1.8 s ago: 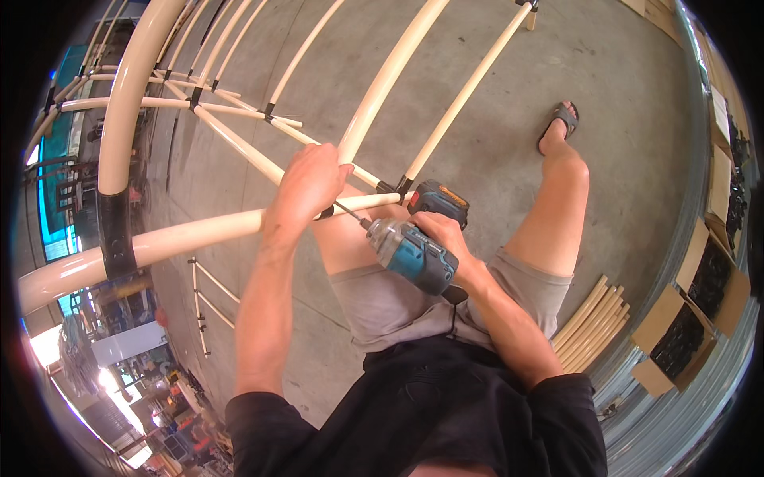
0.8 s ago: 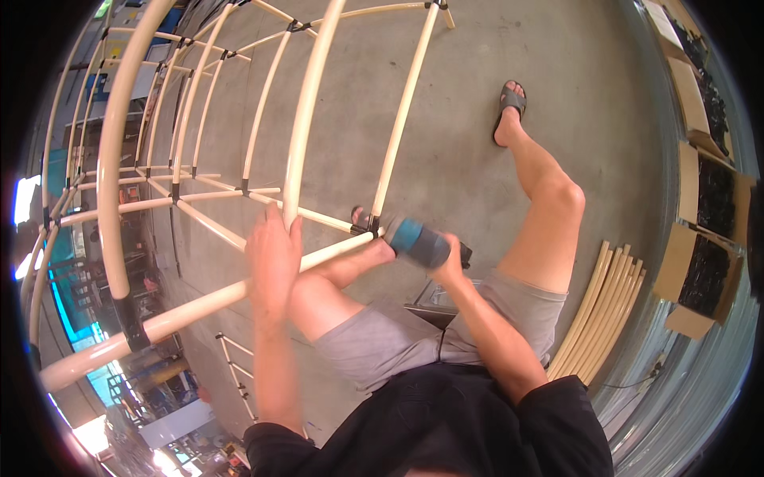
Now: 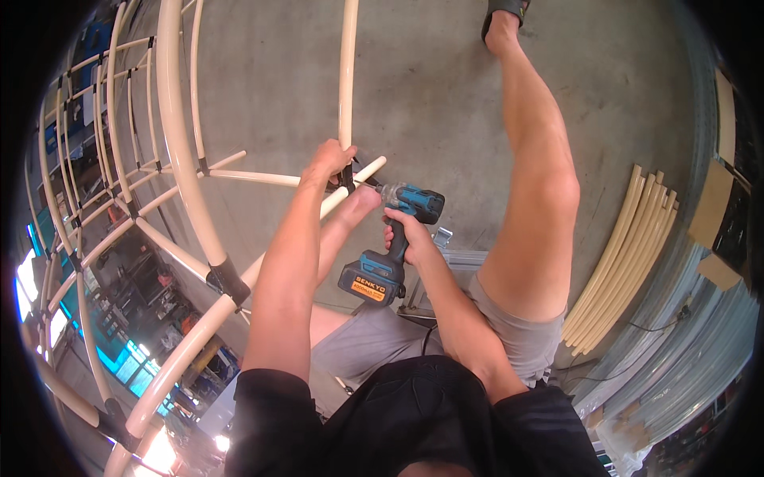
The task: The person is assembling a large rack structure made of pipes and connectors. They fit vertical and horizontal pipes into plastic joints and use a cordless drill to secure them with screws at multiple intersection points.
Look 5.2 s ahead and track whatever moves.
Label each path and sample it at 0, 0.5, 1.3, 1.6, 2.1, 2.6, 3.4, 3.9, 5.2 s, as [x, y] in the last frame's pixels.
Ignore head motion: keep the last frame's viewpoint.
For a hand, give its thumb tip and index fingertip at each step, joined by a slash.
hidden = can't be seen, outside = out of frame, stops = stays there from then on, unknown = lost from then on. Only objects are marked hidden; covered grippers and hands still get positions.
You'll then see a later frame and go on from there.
teal and black cordless drill: [396, 236] [397, 241] [412, 232] [412, 231] [410, 232] [408, 232] [411, 230] [462, 169] outside
beige pipe: [347, 60] [349, 59] [348, 61] [351, 60] [351, 63] [340, 58] [340, 25] [354, 8] [350, 16]
left hand: [355, 148]/[346, 160] [357, 150]/[347, 159] [357, 127]/[346, 132] [358, 130]/[348, 133] [358, 131]/[346, 133] [354, 133]/[344, 136] [354, 138]/[340, 138] [359, 140]/[350, 139] [368, 3]/[333, 4]
right hand: [386, 209]/[386, 218] [386, 213]/[387, 222] [391, 207]/[396, 212] [390, 207]/[398, 212] [390, 210]/[397, 215] [388, 210]/[395, 215] [393, 213]/[398, 216] [448, 157]/[452, 158] outside

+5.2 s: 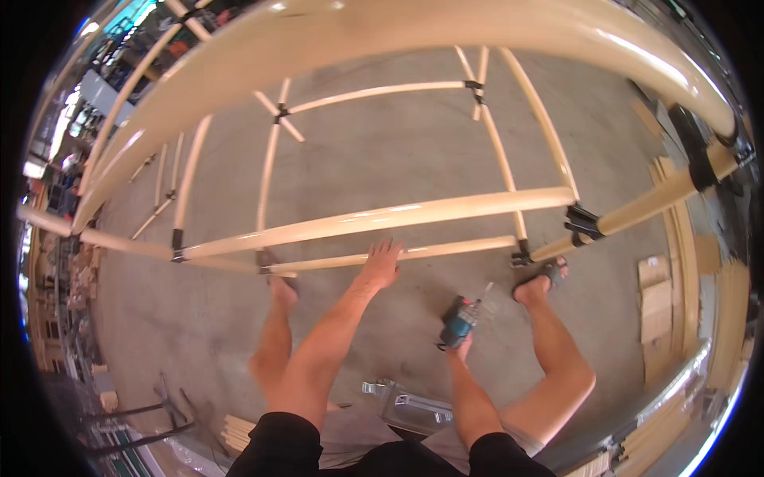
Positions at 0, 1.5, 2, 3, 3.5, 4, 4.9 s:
beige pipe: [388, 255] [398, 255] [420, 274] [420, 274] [370, 256] [336, 264] [385, 255]
beige pipe: [376, 219] [376, 219] [381, 208] [382, 218] [395, 230] [381, 234] [383, 229]
left hand: [396, 270]/[398, 242] [499, 271]/[501, 241] [558, 220]/[560, 170] [559, 223]/[537, 210] [566, 239]/[545, 225] [559, 237]/[542, 223] [570, 237]/[546, 219]
right hand: [469, 323]/[460, 316] [532, 239]/[540, 239] [567, 230]/[566, 210] [571, 217]/[561, 214] [487, 235]/[488, 253] [485, 238]/[489, 252] [502, 243]/[503, 245]

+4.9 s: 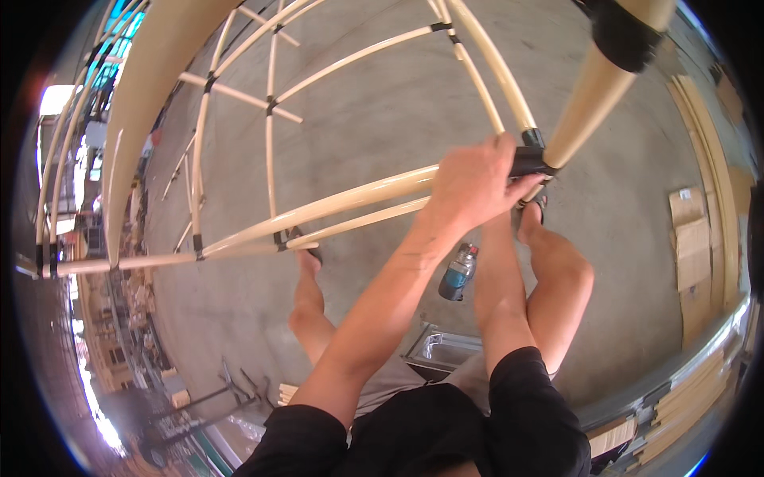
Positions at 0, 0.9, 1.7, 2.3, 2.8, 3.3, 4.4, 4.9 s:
beige pipe: [388, 215] [402, 204] [405, 208] [412, 205] [405, 208] [405, 210] [406, 213] [402, 217]
beige pipe: [340, 202] [353, 185] [353, 190] [363, 184] [365, 187] [356, 187] [353, 191] [354, 193]
left hand: [538, 180]/[503, 162] [521, 166]/[493, 151] [518, 166]/[497, 150] [522, 169]/[495, 152] [523, 170]/[508, 142] [524, 159]/[498, 144] [544, 165]/[507, 146] [535, 170]/[497, 157]
right hand: [505, 185]/[509, 187] [488, 172]/[497, 177] [490, 174]/[499, 177] [490, 177]/[496, 177] [486, 183]/[489, 182] [488, 183]/[489, 185] [519, 181]/[517, 182] [519, 184]/[518, 184]

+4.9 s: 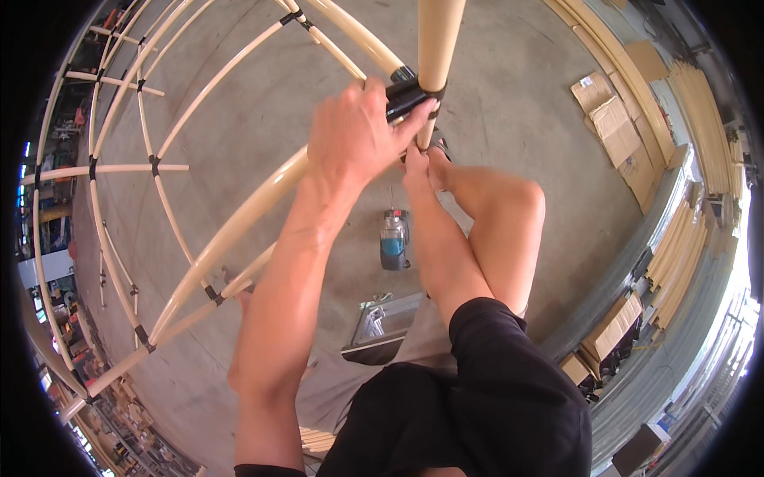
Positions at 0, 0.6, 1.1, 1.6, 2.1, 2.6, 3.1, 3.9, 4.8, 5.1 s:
teal and black cordless drill: [394, 242] [394, 242] [394, 242] [394, 242] [394, 242] [394, 242] [394, 242] [393, 243] [405, 247] [409, 239]
beige pipe: [313, 219] [311, 228] [313, 220] [331, 205] [348, 205] [337, 202] [355, 196] hidden hidden hidden
beige pipe: [242, 218] [235, 228] [237, 223] [250, 216] [296, 185] hidden hidden hidden hidden hidden
left hand: [427, 107]/[381, 111] [428, 126]/[378, 119] [427, 110]/[392, 105] [432, 115]/[379, 112] [429, 116]/[417, 88] [417, 132]/[424, 135] [422, 138]/[429, 129] [414, 139]/[425, 136] [416, 145]/[421, 139] [416, 147]/[422, 140]
right hand: [415, 137]/[414, 137] [404, 150]/[403, 149] [405, 151]/[403, 147] [408, 142]/[406, 143] [406, 151]/[405, 153] [395, 150]/[397, 150] [417, 146]/[440, 135] [418, 261]/[420, 241] [400, 240]/[408, 237] [415, 220]/[415, 218]

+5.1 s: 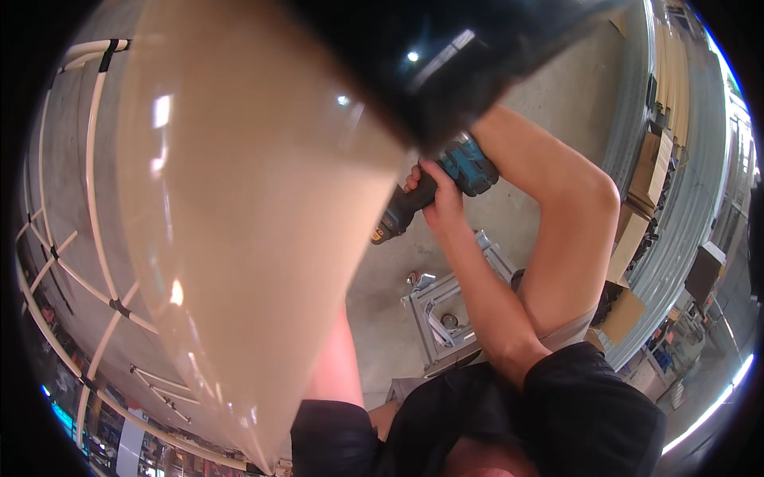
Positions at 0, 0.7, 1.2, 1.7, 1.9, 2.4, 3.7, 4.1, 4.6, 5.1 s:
teal and black cordless drill: [430, 188] [410, 194] [410, 196] [406, 196] [422, 194] [414, 200] [392, 172] [390, 156] [385, 254] [575, 295]
beige pipe: hidden hidden hidden hidden hidden hidden [309, 148] [263, 268] [264, 303] [264, 303]
beige pipe: [214, 272] [214, 272] [214, 272] [214, 272] [214, 272] [214, 272] [214, 272] [214, 272] [214, 272] outside
left hand: [361, 68]/[363, 56] [358, 69]/[356, 55] [362, 70]/[362, 56] [349, 68]/[350, 58] [356, 73]/[355, 66] [349, 72]/[349, 65] [328, 61]/[336, 51] [310, 107]/[304, 91] unknown
right hand: [422, 160]/[418, 156] [416, 153]/[406, 158] [417, 153]/[407, 158] [410, 153]/[403, 159] [417, 154]/[416, 160] [413, 152]/[415, 159] [395, 142]/[392, 148] [385, 151]/[387, 140] [357, 234]/[362, 235] [515, 234]/[533, 240]

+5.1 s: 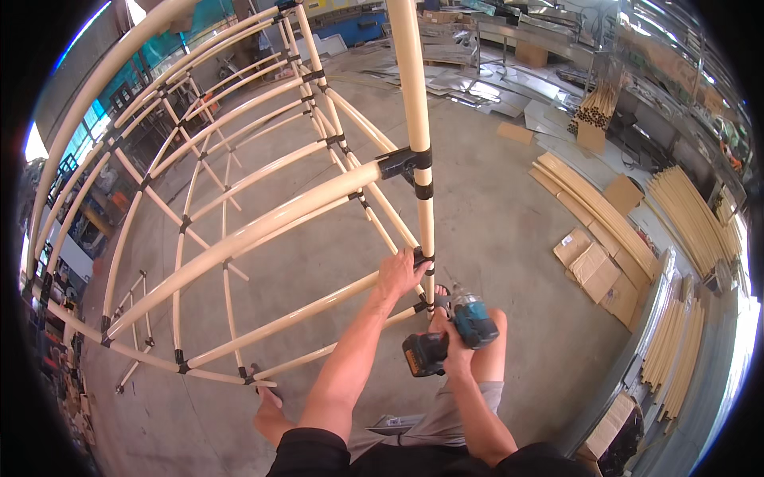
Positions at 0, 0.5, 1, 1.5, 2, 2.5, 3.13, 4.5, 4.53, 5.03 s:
teal and black cordless drill: [451, 335] [463, 288] [462, 261] [549, 202] [512, 91] [472, 68] [483, 40] [536, 47] [505, 40] [495, 67]
beige pipe: [298, 315] [288, 321] [289, 314] [290, 303] [281, 305] [274, 293] stops
left hand: [431, 261]/[413, 253] [427, 265]/[411, 257] [432, 266]/[422, 257] [444, 271]/[424, 272] [437, 270]/[416, 270] [415, 288]/[408, 270] [144, 35]/[164, 26] outside outside outside
right hand: [445, 323]/[449, 328] [468, 265]/[468, 264] [455, 244]/[458, 246] [546, 174]/[550, 167] [493, 64]/[497, 60] [449, 46]/[453, 49] [450, 20]/[450, 20] [489, 33]/[494, 33] [475, 29]/[480, 30] [463, 53]/[468, 49]

